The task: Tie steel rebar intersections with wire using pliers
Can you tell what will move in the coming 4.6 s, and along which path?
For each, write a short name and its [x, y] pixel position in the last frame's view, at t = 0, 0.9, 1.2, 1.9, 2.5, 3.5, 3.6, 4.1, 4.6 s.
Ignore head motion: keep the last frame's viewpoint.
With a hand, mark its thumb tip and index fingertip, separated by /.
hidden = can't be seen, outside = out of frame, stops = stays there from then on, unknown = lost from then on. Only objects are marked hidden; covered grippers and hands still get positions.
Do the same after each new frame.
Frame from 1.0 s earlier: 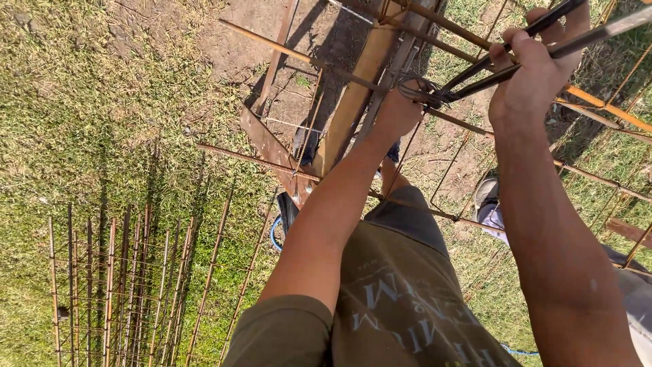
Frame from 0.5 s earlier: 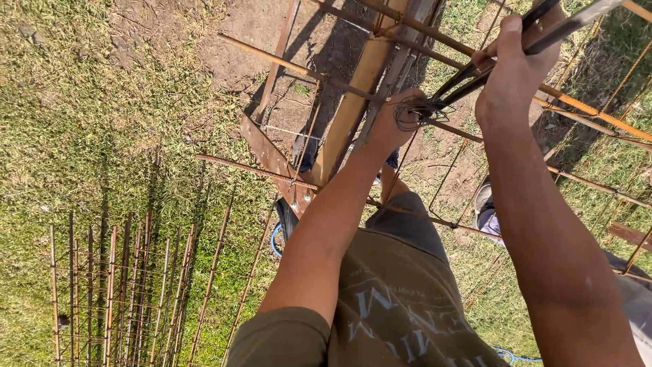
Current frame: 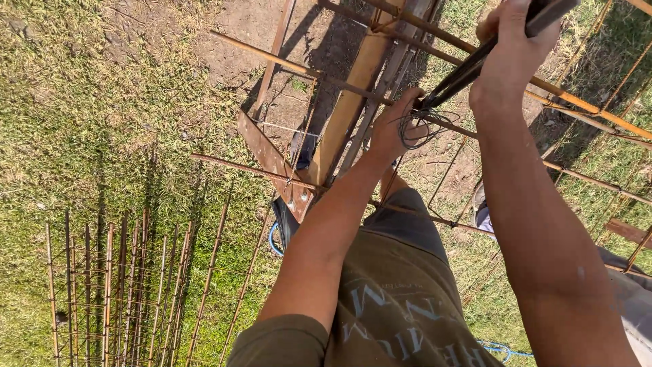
long-handled steel pliers: [487, 57] [480, 36] [517, 23] [527, 86] [504, 114] [501, 113] [494, 105] [489, 76] [502, 27]
coil of black tie wire: [422, 127] [474, 133] [478, 136] [465, 99] [454, 66] [401, 94] [395, 114] [408, 124] [464, 95]
left hand: [428, 125]/[422, 92] [429, 126]/[432, 87] [472, 99]/[459, 39] [471, 127]/[485, 100] [505, 106]/[503, 99] [509, 101]/[509, 92] [496, 127]/[506, 101] [491, 84]/[484, 64] [479, 104]/[482, 72]
right hand: outside [470, 70]/[457, 71] [488, 56]/[480, 31] [482, 76]/[507, 74] [562, 102]/[560, 100] [561, 142]/[558, 143] [541, 123]/[543, 130] [533, 27]/[536, 46] [516, 41]/[494, 41]

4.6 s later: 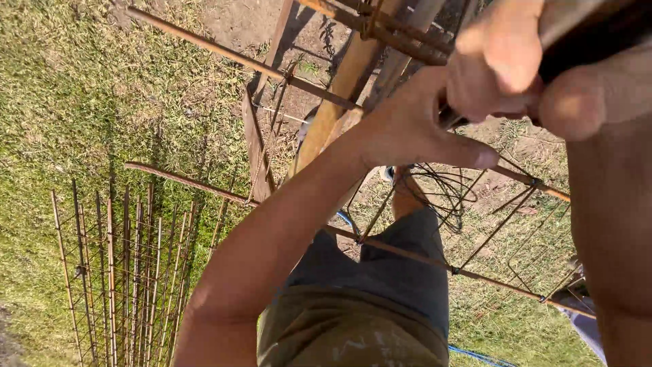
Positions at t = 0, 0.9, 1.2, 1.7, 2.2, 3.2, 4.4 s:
long-handled steel pliers: [530, 76] [333, 301] outside outside outside outside [480, 357]
coil of black tie wire: [438, 192] [415, 317] [412, 334] hidden hidden hidden [199, 353]
left hand: [492, 165]/[509, 111] [407, 208]/[416, 156] [392, 353]/[418, 317] [381, 330]/[395, 310] outside/[358, 347] [290, 363]/[299, 343] [184, 357]/[180, 351]
right hand: [552, 116]/[514, 96] [294, 366]/[284, 364] outside outside outside outside [445, 333]/[428, 329]

